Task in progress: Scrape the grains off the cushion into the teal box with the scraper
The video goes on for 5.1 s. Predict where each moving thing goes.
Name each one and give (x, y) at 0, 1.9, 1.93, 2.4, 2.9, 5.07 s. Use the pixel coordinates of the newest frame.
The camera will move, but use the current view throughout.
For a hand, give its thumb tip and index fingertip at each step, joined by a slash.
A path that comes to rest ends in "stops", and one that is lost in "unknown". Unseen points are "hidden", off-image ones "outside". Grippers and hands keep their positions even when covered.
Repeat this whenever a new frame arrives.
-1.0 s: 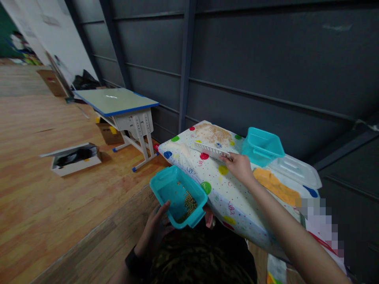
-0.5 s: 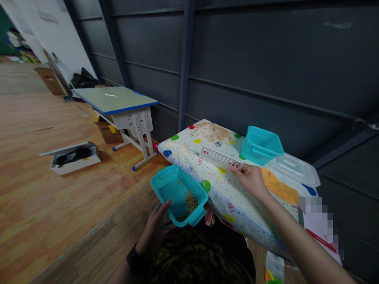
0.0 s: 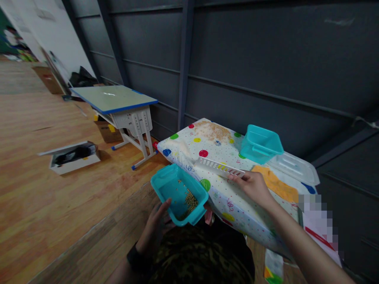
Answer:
white slotted plastic scraper: (218, 170) (192, 141) (192, 140) (205, 147) (196, 142) (228, 136)
right hand: (228, 172)/(235, 185) (196, 152)/(195, 156) (196, 151)/(196, 156) (210, 150)/(214, 150) (202, 145)/(205, 144) (235, 144)/(234, 145)

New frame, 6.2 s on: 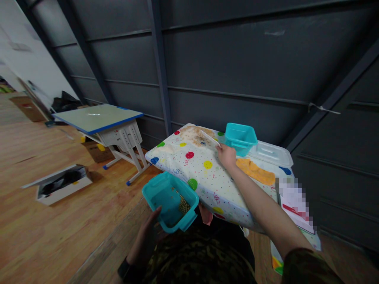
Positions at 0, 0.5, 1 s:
white slotted plastic scraper: (210, 140) (204, 143) (200, 143)
right hand: (218, 147)/(217, 147) (211, 149)/(208, 148) (209, 149)/(205, 147)

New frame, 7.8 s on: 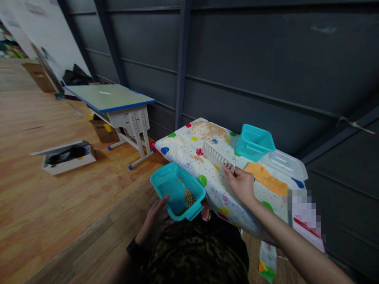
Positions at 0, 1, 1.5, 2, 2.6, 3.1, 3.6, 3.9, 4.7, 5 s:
white slotted plastic scraper: (217, 159) (212, 158) (208, 161) (202, 163) (204, 164) (203, 165) (201, 171) (202, 166) (208, 166) (208, 169)
right hand: (224, 164)/(229, 179) (219, 165)/(225, 179) (216, 166)/(219, 179) (212, 169)/(209, 174) (213, 172)/(209, 172) (213, 173)/(208, 174) (213, 180)/(207, 180) (212, 174)/(208, 176) (216, 174)/(217, 186) (217, 178)/(214, 179)

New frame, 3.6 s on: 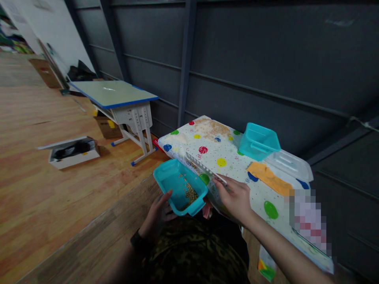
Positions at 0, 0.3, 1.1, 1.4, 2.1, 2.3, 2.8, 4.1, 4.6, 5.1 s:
white slotted plastic scraper: (204, 170) (205, 164) (211, 164) (211, 168) (215, 172) (212, 176) (221, 171) (212, 165) (214, 166) (206, 162)
right hand: (216, 179)/(209, 178) (215, 173)/(210, 175) (219, 173)/(220, 185) (220, 177)/(217, 178) (223, 180)/(225, 192) (223, 183)/(225, 195) (228, 178)/(233, 192) (220, 169)/(228, 186) (221, 172)/(230, 189) (215, 168)/(225, 185)

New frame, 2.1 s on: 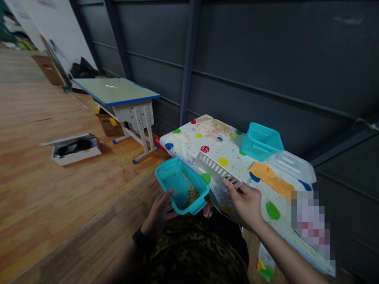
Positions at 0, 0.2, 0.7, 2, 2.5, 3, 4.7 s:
white slotted plastic scraper: (216, 171) (214, 176) (223, 170) (214, 164) (216, 165) (208, 161) (211, 144)
right hand: (225, 180)/(226, 192) (225, 183)/(226, 195) (230, 178)/(234, 192) (222, 169)/(230, 185) (223, 172)/(231, 188) (217, 167)/(226, 184) (215, 146)/(219, 148)

